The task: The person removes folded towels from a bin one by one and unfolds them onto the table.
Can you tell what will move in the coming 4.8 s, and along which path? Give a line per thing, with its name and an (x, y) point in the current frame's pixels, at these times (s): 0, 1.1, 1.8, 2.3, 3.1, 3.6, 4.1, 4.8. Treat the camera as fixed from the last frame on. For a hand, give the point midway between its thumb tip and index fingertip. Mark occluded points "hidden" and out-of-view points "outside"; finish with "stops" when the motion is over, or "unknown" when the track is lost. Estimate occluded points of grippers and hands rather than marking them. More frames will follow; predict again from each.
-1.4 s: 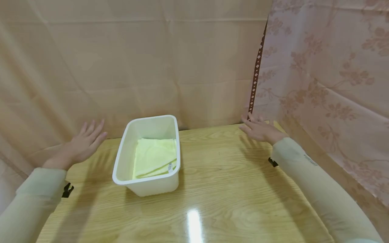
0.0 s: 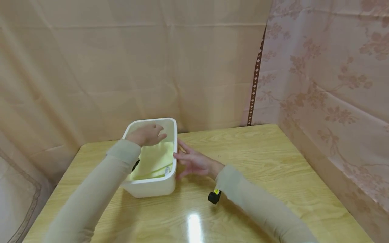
pale yellow towel: (154, 160) (154, 160) (158, 157) (159, 155) (158, 150) (156, 146) (150, 128) (152, 110)
left hand: (165, 131) (165, 146) (165, 138) (166, 135) (165, 130) (163, 123) (156, 107) (157, 83)
right hand: (174, 146) (175, 145) (172, 144) (173, 144) (172, 144) (172, 143) (170, 141) (178, 124)

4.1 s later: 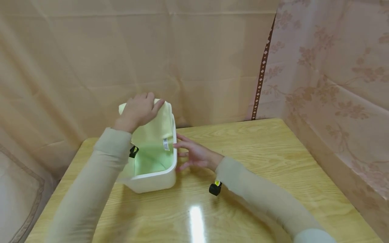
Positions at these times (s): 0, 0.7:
pale yellow towel: (152, 128) (153, 111)
left hand: (157, 104) (158, 79)
right hand: (173, 139) (181, 122)

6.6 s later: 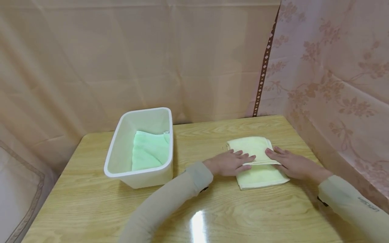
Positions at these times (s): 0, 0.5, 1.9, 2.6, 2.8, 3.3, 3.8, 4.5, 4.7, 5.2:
pale yellow towel: (257, 161) (260, 161) (256, 154) (253, 150) (253, 151) (253, 151) (253, 148) (253, 153) stops
left hand: (254, 162) (257, 156) (238, 123) (228, 119) (228, 126) (234, 129) (275, 181) (274, 191) (280, 188) (283, 184)
right hand: (269, 158) (277, 146) (261, 118) (262, 112) (262, 114) (261, 121) (262, 132) (259, 125) stops

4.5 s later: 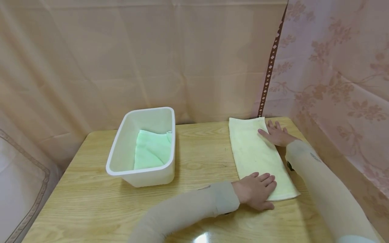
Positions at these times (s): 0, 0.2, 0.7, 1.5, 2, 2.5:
left hand: (278, 195) (284, 193) (287, 188) (287, 191) (289, 192) (282, 178)
right hand: (264, 127) (264, 126) (263, 126) (263, 122) (266, 122) (266, 113)

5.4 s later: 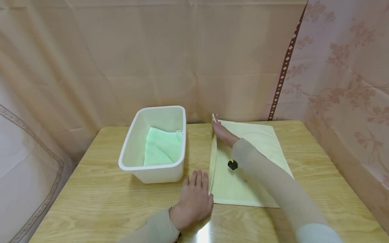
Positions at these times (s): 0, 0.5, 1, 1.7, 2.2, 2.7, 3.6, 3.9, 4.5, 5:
pale yellow towel: (246, 162) (245, 161) (245, 161) (245, 161) (245, 161) (246, 161) (256, 160) (265, 158) (280, 157) (282, 157)
right hand: (214, 116) (203, 133) (201, 141) (215, 126) (242, 143) (241, 151) (250, 150) (261, 148) unknown

